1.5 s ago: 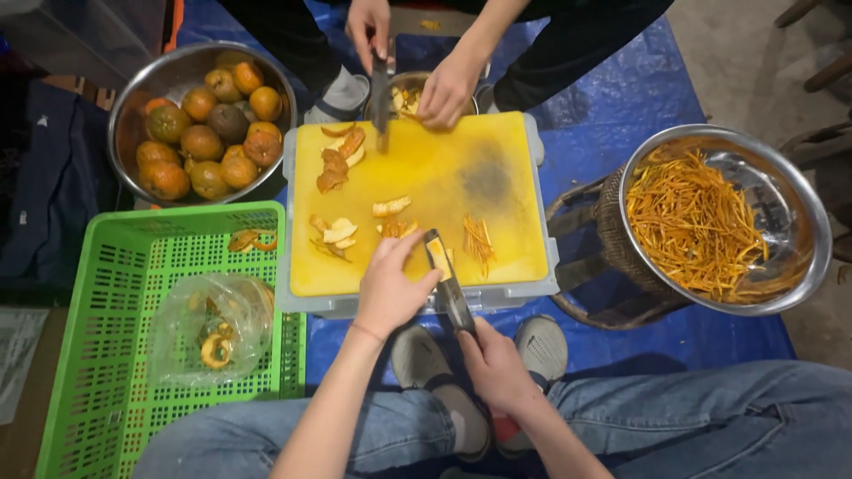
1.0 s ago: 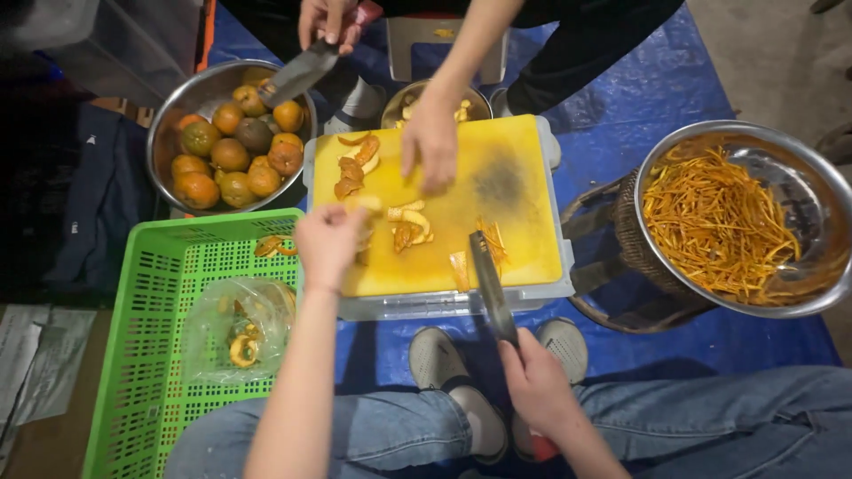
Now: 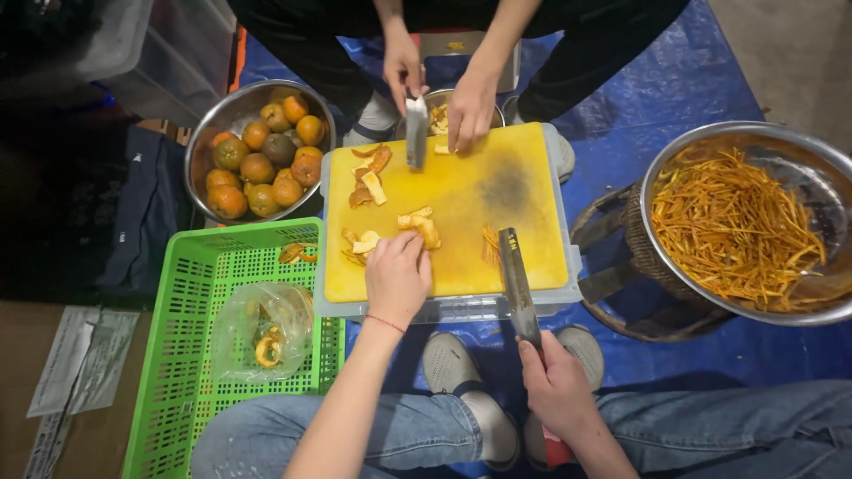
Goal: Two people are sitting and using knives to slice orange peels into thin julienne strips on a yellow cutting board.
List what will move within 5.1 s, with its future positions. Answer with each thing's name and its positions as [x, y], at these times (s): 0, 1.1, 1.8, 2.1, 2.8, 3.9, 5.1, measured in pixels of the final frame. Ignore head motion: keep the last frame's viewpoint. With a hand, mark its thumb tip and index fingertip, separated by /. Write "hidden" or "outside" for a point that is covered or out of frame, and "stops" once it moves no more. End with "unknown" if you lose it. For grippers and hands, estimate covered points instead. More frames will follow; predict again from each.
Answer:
red-handled knife: [524, 319] [515, 320] [512, 321] [517, 326] [517, 320] [510, 324] [503, 325]
left hand: [424, 254]/[423, 238] [345, 200]/[345, 185] [430, 239]/[432, 242] [450, 264]/[460, 256] [467, 254]/[456, 263] [456, 263]/[462, 254] [471, 276]/[466, 260]

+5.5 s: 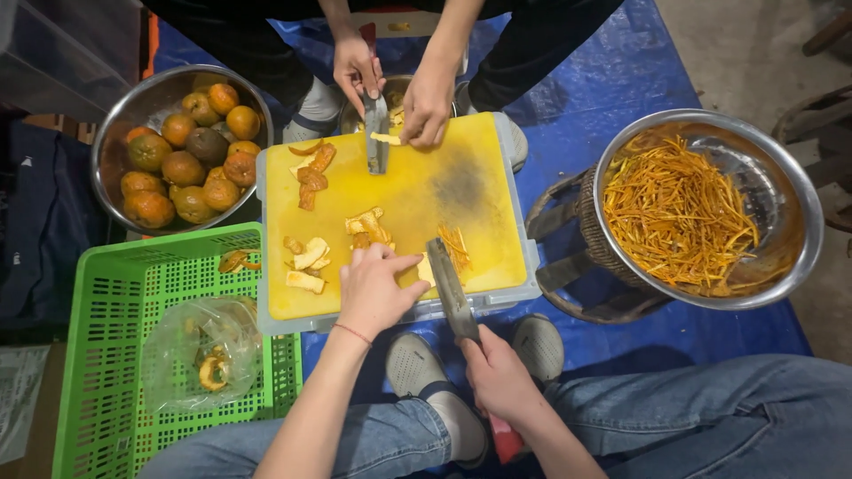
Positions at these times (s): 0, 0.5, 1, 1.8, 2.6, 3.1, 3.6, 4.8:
red-handled knife: [461, 322] [454, 316] [451, 325] [442, 320] [486, 307] [481, 311] [472, 312] [464, 321]
left hand: [428, 281]/[421, 260] [428, 280]/[423, 259] [432, 288]/[425, 268] [428, 301]/[418, 275] [435, 268]/[419, 237] [362, 236]/[349, 252] [276, 184]/[262, 178] [289, 263]/[288, 259]
right hand: [463, 339]/[465, 358] [453, 330]/[443, 348] [456, 342]/[443, 353] [446, 352]/[453, 356] [483, 332]/[497, 356] [480, 336]/[495, 360] [471, 338]/[480, 359] [462, 351]/[476, 367]

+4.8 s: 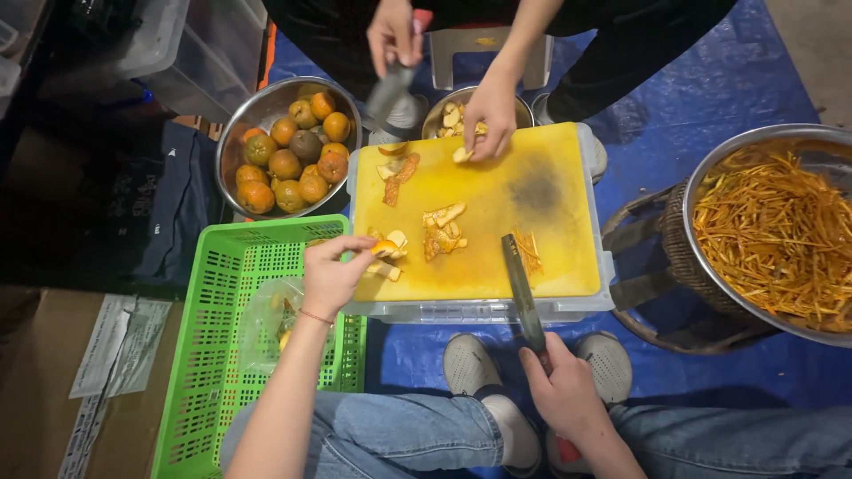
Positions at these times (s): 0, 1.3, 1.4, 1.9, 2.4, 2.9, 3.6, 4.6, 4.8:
red-handled knife: [530, 323] [537, 334] [532, 331] [533, 333] [538, 323] [535, 326] [526, 321] [564, 312] [571, 327]
oblong orange peel piece: [382, 247] [489, 273] [489, 273] [491, 277] [494, 274] [495, 273] [497, 275] [498, 286] [497, 275]
left hand: [374, 248]/[374, 246] [463, 275]/[475, 261] [471, 271]/[470, 255] [490, 277]/[490, 266] [495, 281]/[491, 277] [492, 283]/[492, 272] [493, 287]/[500, 287] [407, 259]/[404, 256] [512, 312]/[512, 291]
right hand: [526, 351]/[539, 370] [536, 351]/[541, 373] [534, 349]/[545, 374] [538, 351]/[551, 373] [543, 338]/[526, 347] [543, 345]/[526, 357] [528, 335]/[530, 353] [563, 332]/[559, 359] [570, 348]/[577, 374]

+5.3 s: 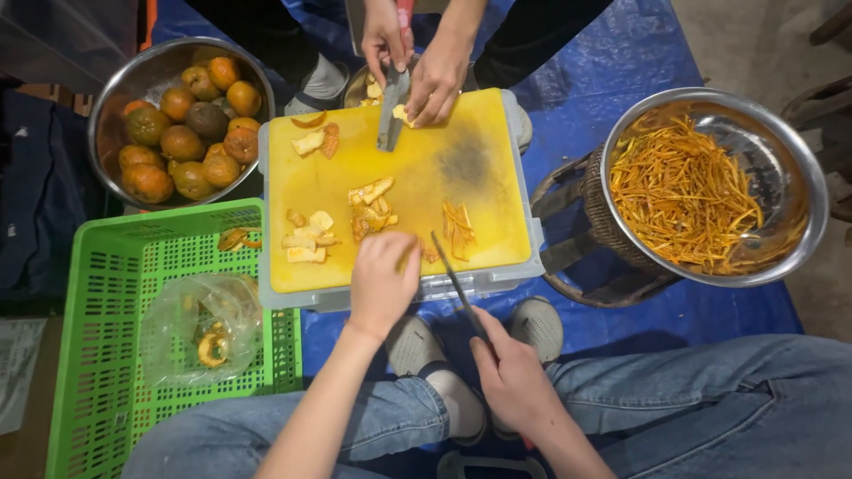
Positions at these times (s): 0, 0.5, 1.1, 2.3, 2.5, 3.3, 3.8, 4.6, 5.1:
red-handled knife: [469, 309] [462, 298] [454, 296] [437, 270] [448, 277] [445, 285] [436, 268] [445, 281] [444, 276]
left hand: [417, 248]/[416, 242] [429, 261]/[428, 265] [427, 258]/[429, 264] [423, 255]/[429, 256] stops
right hand: [476, 341]/[469, 308] [474, 334]/[467, 297] [468, 333]/[458, 295] [451, 301]/[439, 270] [463, 305]/[445, 276] [463, 318]/[450, 290] [447, 292]/[437, 265] [463, 308]/[447, 282] [463, 305]/[447, 279]

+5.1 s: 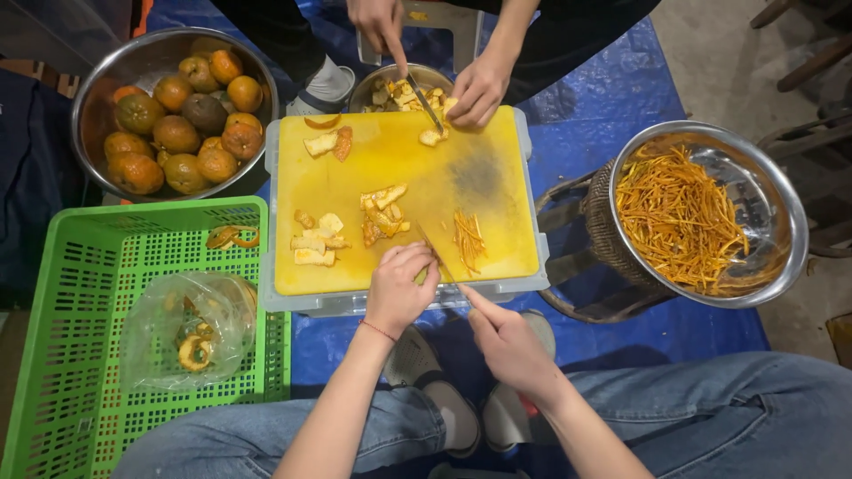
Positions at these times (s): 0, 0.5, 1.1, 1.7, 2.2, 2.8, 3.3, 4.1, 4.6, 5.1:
red-handled knife: [458, 285] [460, 290] [459, 301] [477, 290] [469, 299] [464, 288] [465, 299] [464, 300] [463, 275] [471, 270]
left hand: [437, 261]/[438, 262] [438, 261]/[439, 261] [393, 249]/[399, 242] [437, 250]/[431, 247] [439, 267]/[441, 262] stops
right hand: [477, 315]/[460, 288] [471, 302]/[454, 277] [476, 319]/[452, 291] [492, 308]/[476, 279] [484, 338]/[471, 304] [477, 318]/[465, 287] [483, 335]/[467, 302] [484, 334]/[467, 301] [477, 303]/[468, 276] [482, 293]/[472, 267]

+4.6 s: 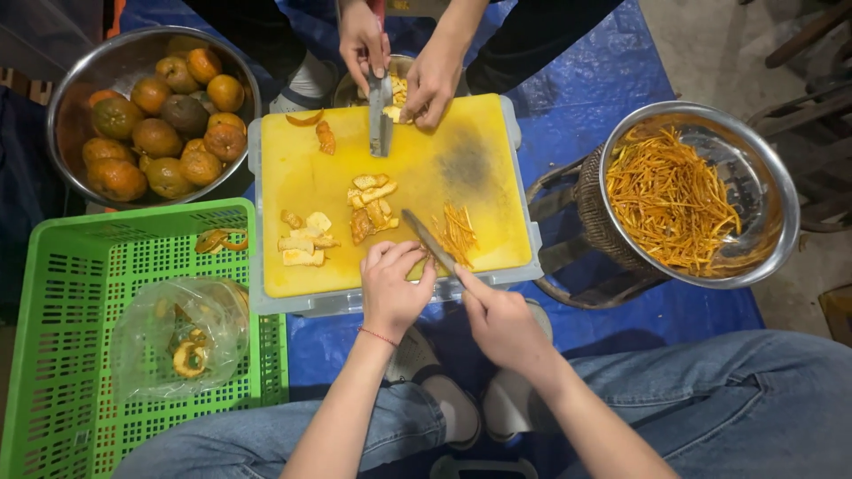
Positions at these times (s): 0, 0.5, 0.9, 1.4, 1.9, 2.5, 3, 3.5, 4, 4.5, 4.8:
red-handled knife: [453, 269] [460, 263] [477, 273] [452, 276] [459, 281] [453, 271] [458, 281] [457, 277] [462, 287] [463, 279] [466, 285]
left hand: [430, 260]/[427, 255] [430, 258]/[427, 254] [432, 259]/[427, 254] [430, 259]/[427, 254] [428, 255]/[429, 251] [430, 255]/[430, 249] [431, 256]/[427, 249] [432, 257]/[427, 247] [431, 258]/[428, 249] [432, 257]/[426, 248] [419, 244]/[411, 234]
right hand: [468, 296]/[458, 270] [473, 286]/[462, 260] [486, 276]/[468, 265] [469, 304]/[455, 277] [476, 308]/[461, 281] [475, 293]/[452, 268] [478, 311]/[463, 286] [475, 299]/[459, 274] [486, 311]/[466, 288] [472, 287]/[454, 275] [479, 294]/[460, 280]

